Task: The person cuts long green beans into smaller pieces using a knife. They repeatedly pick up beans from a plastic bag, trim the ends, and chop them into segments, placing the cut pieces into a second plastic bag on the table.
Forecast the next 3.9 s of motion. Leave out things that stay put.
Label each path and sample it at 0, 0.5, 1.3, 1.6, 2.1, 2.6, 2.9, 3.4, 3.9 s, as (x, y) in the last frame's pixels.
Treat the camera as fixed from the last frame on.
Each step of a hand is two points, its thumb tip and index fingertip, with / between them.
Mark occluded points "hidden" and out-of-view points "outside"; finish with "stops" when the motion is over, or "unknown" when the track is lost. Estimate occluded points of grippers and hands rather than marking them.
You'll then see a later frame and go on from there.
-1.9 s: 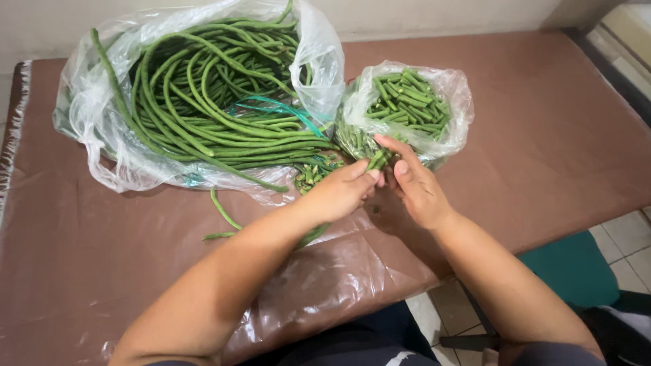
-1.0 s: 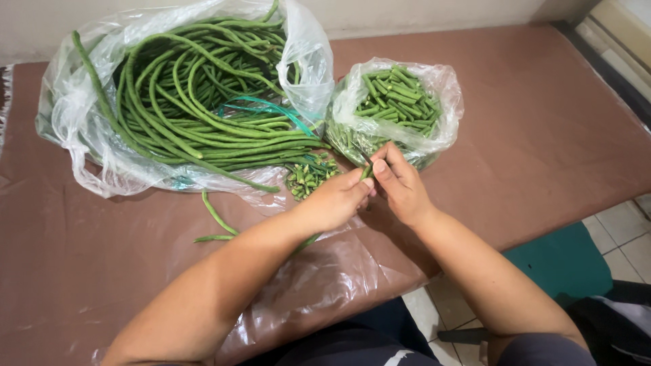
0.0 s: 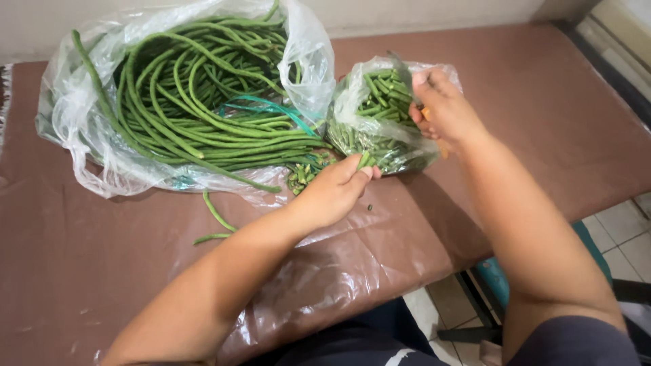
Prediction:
knife with orange handle: (417, 102) (390, 141) (382, 157) (379, 163) (406, 103) (409, 130) (396, 141) (375, 159) hidden
bunch of long green beans: (338, 189) (347, 192) (347, 188) (348, 191) (351, 192) (356, 187) (353, 178) (348, 190) (352, 193)
left hand: (368, 172)/(376, 173) (369, 179)/(368, 147) (369, 173)/(373, 180) (371, 178)/(374, 182) (376, 180)/(378, 181) (377, 185)/(368, 189) (370, 175)/(360, 178) (373, 178)/(365, 179) (383, 181)/(376, 177)
right hand: (420, 78)/(414, 80) (379, 159)/(375, 151) (394, 168)/(378, 141) (389, 166)/(377, 152) (415, 93)/(410, 91) (393, 142)/(397, 146) (416, 145)/(392, 127) (386, 163)/(376, 153) (406, 100)/(408, 104)

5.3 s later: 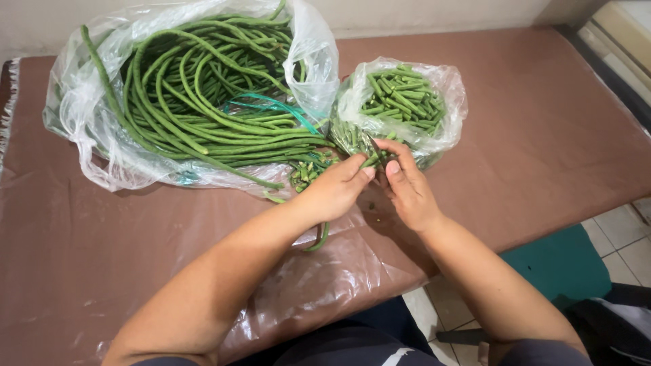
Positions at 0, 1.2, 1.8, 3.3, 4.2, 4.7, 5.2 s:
knife with orange handle: (377, 155) (390, 136) (420, 129) (421, 92) (404, 132) (384, 141) (363, 150)
bunch of long green beans: (346, 185) (340, 188) (355, 171) (339, 183) (362, 160) (349, 162) (355, 162)
left hand: (372, 171)/(371, 167) (358, 161)/(366, 131) (373, 164)/(378, 171) (364, 158)/(372, 149) (368, 164)/(371, 175) (359, 156)/(360, 164) (361, 161)/(355, 171)
right hand: (392, 165)/(377, 145) (376, 141)/(375, 135) (400, 133)/(405, 135) (425, 74)/(424, 77) (384, 137)/(386, 137) (379, 158)/(365, 133) (373, 152)/(367, 144)

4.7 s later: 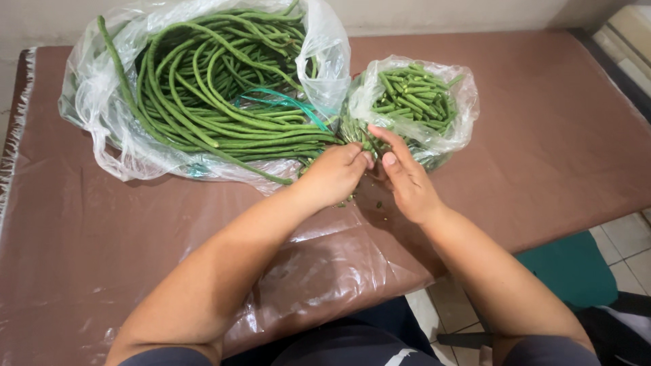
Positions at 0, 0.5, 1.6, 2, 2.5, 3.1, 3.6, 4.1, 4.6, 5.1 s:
knife with orange handle: (392, 141) (371, 149) (387, 141) (413, 133) (403, 139) (396, 124) (410, 103) (419, 118) (374, 124) (383, 112)
bunch of long green beans: (356, 161) (362, 161) (356, 163) (366, 161) (362, 150) (364, 153) (358, 142) (354, 128) (355, 141) (361, 149)
left hand: (367, 155)/(367, 163) (368, 160)/(362, 170) (379, 179)/(358, 157) (370, 155)/(367, 161) (375, 132)/(377, 134) (388, 140)/(385, 144) (353, 114)/(365, 124) (360, 122)/(359, 117) (362, 122)/(361, 122) (382, 147)/(376, 146)
right hand: (388, 158)/(374, 133) (381, 151)/(375, 144) (363, 152)/(367, 147) (391, 142)/(394, 140) (414, 136)/(400, 112) (409, 120)/(400, 125) (393, 101)/(395, 110) (440, 103)/(402, 92) (389, 120)/(373, 108) (396, 109)/(390, 119)

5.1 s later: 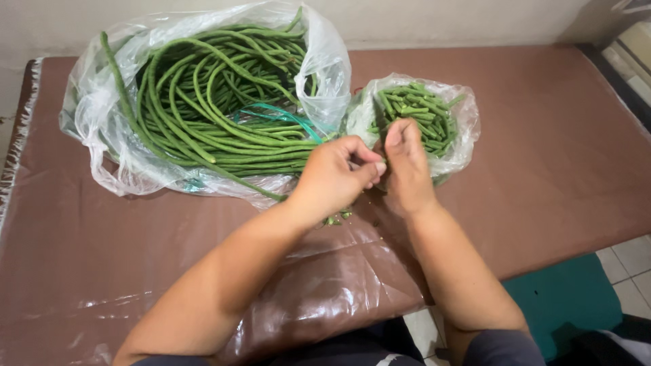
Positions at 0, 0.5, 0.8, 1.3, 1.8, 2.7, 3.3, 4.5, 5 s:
knife with orange handle: (382, 132) (444, 119) (401, 145) (411, 143) (368, 138) (488, 51) (505, 40) (518, 119) (511, 123)
bunch of long green beans: (361, 168) (364, 156) (366, 150) (368, 134) (372, 146) hidden hidden hidden hidden
small plastic bag of cut beans: (413, 128) (413, 128) (413, 128) (413, 128) (413, 128) (413, 128) (423, 121) (434, 122) (428, 125)
left hand: (381, 166)/(375, 165) (347, 170)/(336, 158) (359, 147)/(352, 135) (358, 145)/(357, 138) (367, 150)/(360, 149) (356, 159)/(349, 143) (367, 157)/(371, 139) (447, 123)/(458, 98) (449, 132)/(456, 105)
right hand: (395, 131)/(390, 139) (472, 95)/(437, 94) (381, 152)/(380, 140) (416, 134)/(398, 117) (381, 146)/(375, 140) (463, 78)/(479, 65) (481, 61)/(485, 60) (500, 118)/(498, 117) (496, 124)/(499, 122)

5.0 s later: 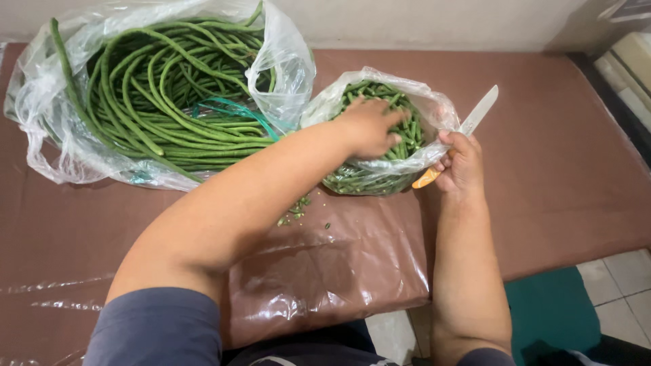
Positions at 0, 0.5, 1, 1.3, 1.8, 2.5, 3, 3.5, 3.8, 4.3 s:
knife with orange handle: (461, 133) (463, 134) (457, 139) (462, 137) (442, 147) (158, 142) (173, 106) (239, 161) (243, 167) (308, 142)
small plastic bag of cut beans: (379, 132) (379, 131) (377, 120) (380, 119) (346, 116) stops
bunch of long green beans: hidden hidden hidden hidden (166, 88) (166, 88) (165, 106) (157, 117) (161, 123) (162, 139)
left hand: (398, 141)/(408, 112) (340, 199)/(396, 139) (355, 171)/(378, 119) (357, 182)/(377, 117) (127, 135)/(141, 119) (0, 141)/outside (100, 157)/(96, 144) (156, 190)/(151, 164) (187, 194)/(188, 176) (204, 191)/(194, 180)
right hand: (445, 134)/(449, 132) (448, 134)/(451, 132) (448, 127)/(449, 115) (452, 126)/(460, 116) (431, 127)/(439, 116) (149, 169)/(160, 154) (164, 132)/(173, 130) (229, 189)/(226, 178) (233, 193)/(231, 181) (291, 148)/(285, 148)

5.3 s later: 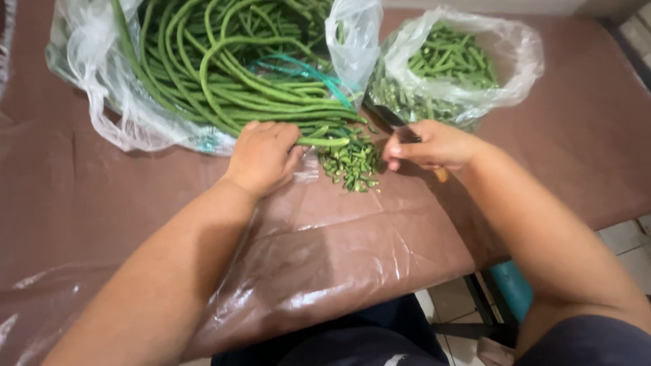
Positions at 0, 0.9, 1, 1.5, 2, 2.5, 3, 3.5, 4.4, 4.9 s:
knife with orange handle: (405, 134) (424, 153) (405, 161) (391, 138) (370, 122) (387, 122) (373, 118) (406, 95) (379, 121) (378, 123)
bunch of long green beans: (214, 102) (210, 102) (209, 101) (219, 105) (224, 99) (200, 88) (183, 110) (178, 74) (152, 257) (152, 256)
left hand: (303, 150)/(295, 142) (302, 148)/(293, 142) (302, 146)/(293, 142) (304, 147)/(301, 137) (268, 130)/(280, 118) (186, 51)/(179, 42) outside outside (333, 152)/(337, 146) (333, 163)/(341, 158)
right hand: (401, 153)/(400, 161) (414, 163)/(418, 148) (405, 176)/(401, 156) (368, 155)/(366, 142) (342, 135)/(343, 128) (371, 154)/(361, 146) (356, 133)/(351, 129) (396, 99)/(386, 99) (348, 137)/(347, 118) (351, 134)/(342, 118)

